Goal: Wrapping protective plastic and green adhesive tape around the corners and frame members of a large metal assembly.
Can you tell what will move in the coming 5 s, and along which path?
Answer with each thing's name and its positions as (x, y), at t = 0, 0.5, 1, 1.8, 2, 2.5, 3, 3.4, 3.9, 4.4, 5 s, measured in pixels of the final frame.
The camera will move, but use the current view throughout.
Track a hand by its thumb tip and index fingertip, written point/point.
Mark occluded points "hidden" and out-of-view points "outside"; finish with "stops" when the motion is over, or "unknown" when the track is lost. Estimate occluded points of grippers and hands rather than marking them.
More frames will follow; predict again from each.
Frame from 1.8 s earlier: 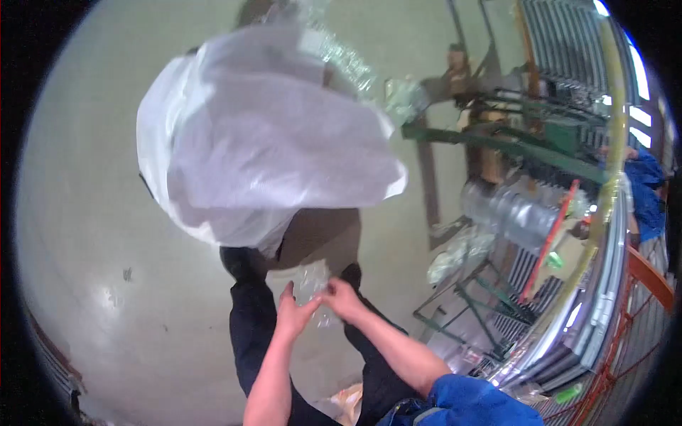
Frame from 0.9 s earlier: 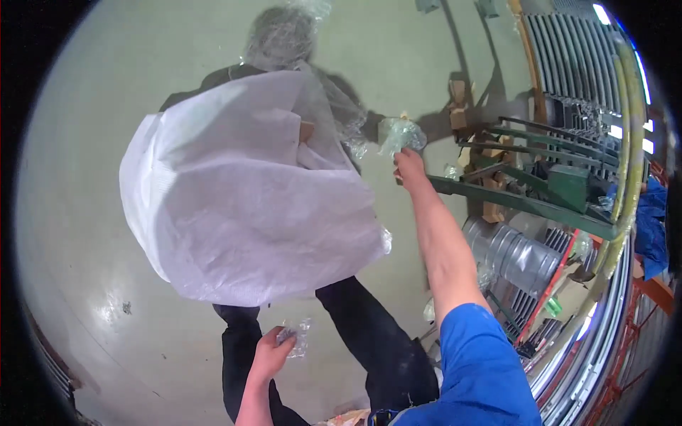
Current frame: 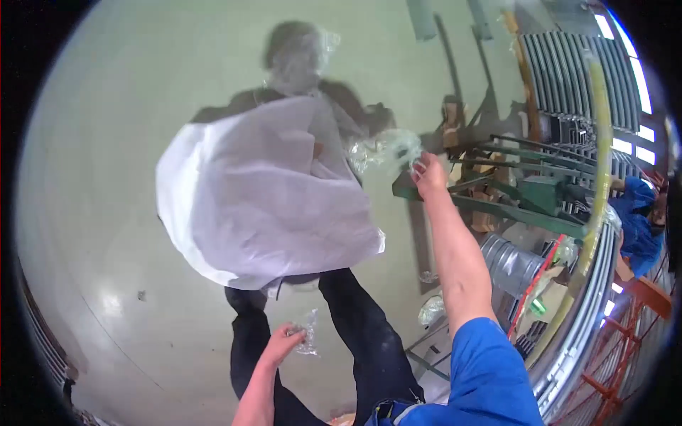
small clear plastic scrap: (305, 334) (224, 351) hidden hidden hidden hidden hidden outside outside outside outside
large clear plastic wrap sheet: (390, 150) (567, 175) hidden hidden hidden hidden hidden hidden hidden hidden hidden
left hand: (305, 332)/(304, 330) (224, 369)/(225, 339) unknown
right hand: (427, 153)/(423, 152) (622, 167)/(608, 158) unknown

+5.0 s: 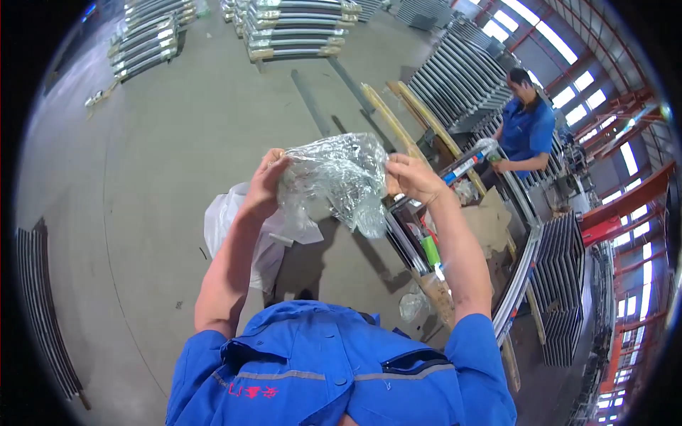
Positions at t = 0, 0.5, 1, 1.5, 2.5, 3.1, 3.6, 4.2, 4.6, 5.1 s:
small clear plastic scrap: (295, 216) (336, 228) (367, 255) (375, 258) (363, 245) (365, 188) (362, 206) hidden hidden hidden
large clear plastic wrap sheet: (339, 177) (375, 182) (392, 207) (392, 215) (402, 218) (394, 205) (384, 201) (381, 206) (383, 193) (399, 198)
left hand: (284, 157)/(288, 160) (328, 192)/(328, 194) (353, 225)/(354, 228) (355, 233)/(357, 237) (382, 219)/(379, 228) (354, 166)/(367, 168) (356, 186)/(360, 188) (360, 236)/(350, 224) (365, 217)/(361, 211) (380, 234)/(380, 230)
right hand: (390, 158)/(381, 161) (406, 154)/(407, 152) (408, 178)/(408, 177) (409, 183)/(409, 184) (420, 182)/(421, 182) (376, 189)/(375, 179) (381, 209)/(382, 199) (400, 217)/(396, 205) (421, 210)/(413, 202) (430, 189)/(426, 184)

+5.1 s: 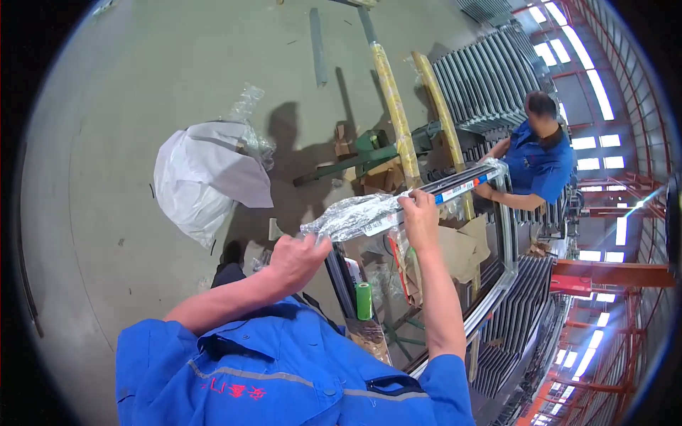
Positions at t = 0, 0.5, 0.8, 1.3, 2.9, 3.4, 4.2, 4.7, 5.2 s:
large clear plastic wrap sheet: (355, 216) (365, 211) (371, 212) (356, 218) (350, 220) (346, 219) (355, 220) (355, 219) (343, 216)
left hand: (315, 255)/(317, 249) (346, 243)/(354, 224) (349, 244)/(356, 227) (347, 205)/(339, 207) (362, 214)/(348, 218) (340, 208)/(342, 202) (374, 201)/(368, 192) (366, 217)/(357, 202) (343, 190)/(340, 191)
right hand: (405, 209)/(402, 202) (406, 214)/(400, 204) (390, 226)/(402, 215) (383, 233)/(402, 218) (377, 212)/(385, 204) (375, 209)/(382, 204) (380, 211)/(386, 200) (380, 213)/(384, 198) (380, 212)/(386, 192)

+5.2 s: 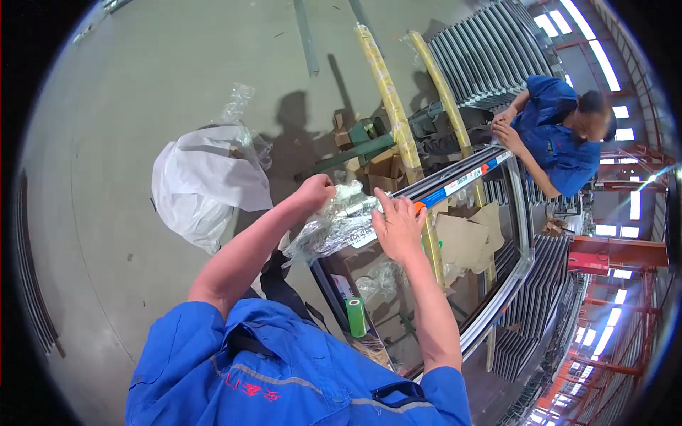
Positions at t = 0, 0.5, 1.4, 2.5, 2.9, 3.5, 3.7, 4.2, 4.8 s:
large clear plastic wrap sheet: (335, 224) (340, 228) (352, 223) (353, 231) (358, 227) (356, 222) (356, 222) (350, 232) (345, 226)
green tape roll: (356, 317) (356, 317) (356, 317) (356, 317) (356, 317) (360, 310) (380, 266) (353, 203) (348, 203)
left hand: (336, 192)/(333, 193) (344, 197)/(341, 195) (329, 232)/(336, 226) (353, 219)/(354, 201) (364, 249)/(354, 205) (367, 246)/(359, 202) (371, 245)/(358, 199) (367, 247)/(360, 209) (341, 211)/(331, 213)
right hand: (376, 215)/(381, 192) (377, 216)/(378, 203) (402, 195)/(404, 189) (382, 202)/(388, 202) (365, 294)/(371, 256) (359, 322)/(371, 287) (367, 280)/(399, 251) (340, 190)/(359, 180) (336, 197)/(354, 188)

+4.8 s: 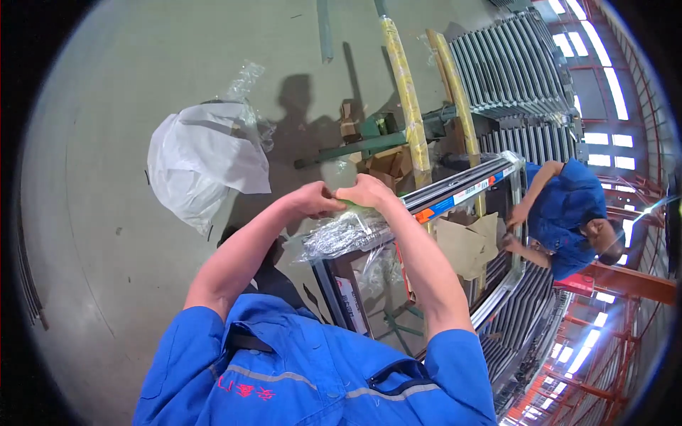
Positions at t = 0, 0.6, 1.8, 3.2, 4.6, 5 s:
green tape roll: (350, 201) (331, 203) (325, 227) (414, 193) (379, 265) (378, 267)
left hand: (342, 210)/(331, 210) (335, 215)/(339, 204) (317, 200)/(316, 200) (408, 213)/(409, 192) (353, 220)/(350, 225) (375, 229)/(372, 227)
right hand: (338, 194)/(355, 185) (401, 215)/(404, 215) (340, 216)/(326, 213) (427, 239)/(415, 227) (360, 271)/(390, 252) (362, 278)/(390, 263)

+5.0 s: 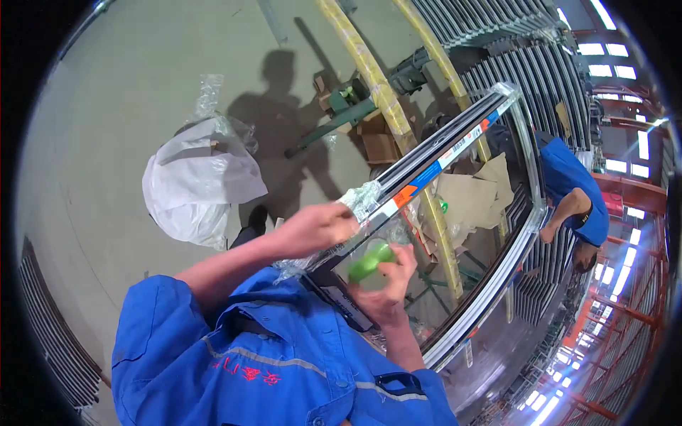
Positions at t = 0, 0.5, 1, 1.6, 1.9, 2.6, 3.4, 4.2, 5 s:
green tape roll: (370, 262) (279, 211) (307, 233) hidden hidden hidden hidden (338, 255) (370, 253)
left hand: (354, 228)/(354, 222) (301, 210)/(299, 204) (327, 226)/(327, 230) (328, 214)/(336, 227) (315, 244)/(320, 230) (318, 257)/(320, 233) (287, 260)/(292, 245) (306, 261)/(301, 251) (236, 306)/(227, 302)
right hand: (358, 274)/(380, 258) (378, 242)/(393, 229) (358, 256)/(363, 236) (344, 246)/(338, 237) (324, 252)/(323, 235) (312, 236)/(307, 226) (308, 234)/(306, 227) (332, 259)/(331, 249) (366, 250)/(361, 243)

